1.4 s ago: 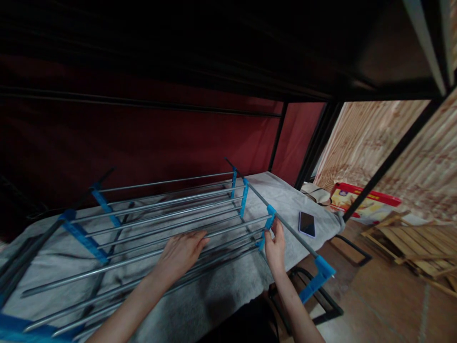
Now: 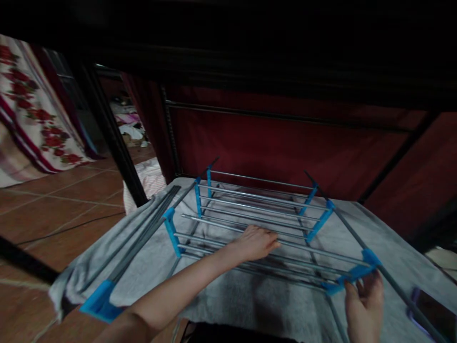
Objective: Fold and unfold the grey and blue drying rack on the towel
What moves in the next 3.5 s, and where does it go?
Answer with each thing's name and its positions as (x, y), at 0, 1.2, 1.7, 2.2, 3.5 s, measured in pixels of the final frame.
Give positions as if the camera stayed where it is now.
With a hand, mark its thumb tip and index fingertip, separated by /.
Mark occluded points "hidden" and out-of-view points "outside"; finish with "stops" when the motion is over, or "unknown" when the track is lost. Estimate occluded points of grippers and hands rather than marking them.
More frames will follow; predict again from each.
grey and blue drying rack: (253, 232) (260, 222) (263, 218) (266, 216) (253, 238)
left hand: (280, 245)/(273, 245) (287, 244)/(281, 246) (288, 242)/(280, 249) (290, 242)/(281, 251) (246, 240)/(246, 241)
right hand: (345, 276)/(371, 265) (370, 259)/(353, 257) (363, 267)/(352, 259) (360, 261)/(353, 254) (323, 282)/(338, 265)

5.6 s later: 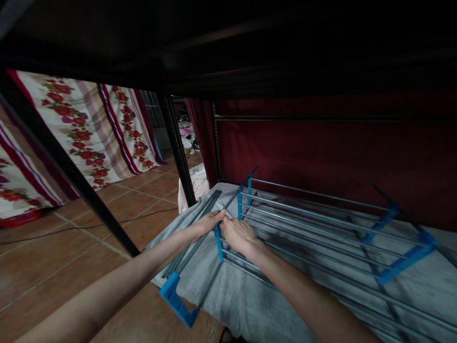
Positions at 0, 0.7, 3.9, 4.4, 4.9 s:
grey and blue drying rack: (296, 250) (297, 252) (294, 250) (290, 242) (287, 241)
right hand: (222, 226)/(224, 222) (223, 230)/(224, 225) (238, 255)/(236, 254) (233, 253)/(231, 252) (234, 248)/(230, 244)

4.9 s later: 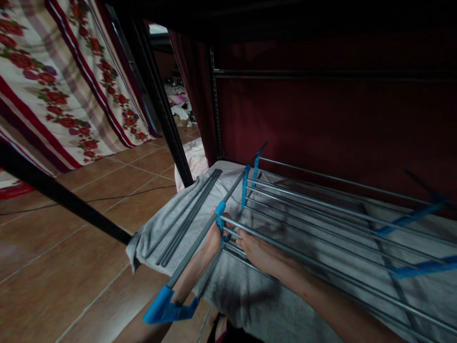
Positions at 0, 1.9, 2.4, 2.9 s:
grey and blue drying rack: (303, 238) (339, 263) (312, 244) (311, 243)
right hand: (237, 242)/(232, 235) (392, 264)/(367, 236) (275, 189)/(275, 189) (275, 186)/(275, 187)

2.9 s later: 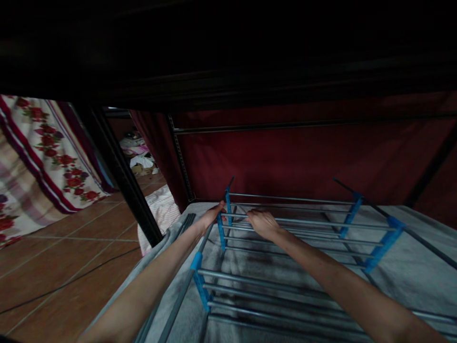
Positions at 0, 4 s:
grey and blue drying rack: (291, 269) (311, 245)
left hand: (224, 202)/(225, 214) (287, 220)/(286, 218)
right hand: (247, 220)/(248, 220) (380, 215)/(370, 218)

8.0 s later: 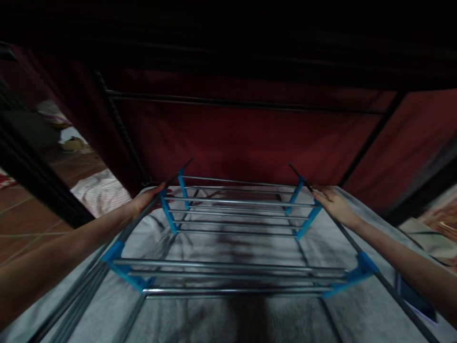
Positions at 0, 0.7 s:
right hand: (312, 194)/(308, 190) (322, 200)/(313, 206)

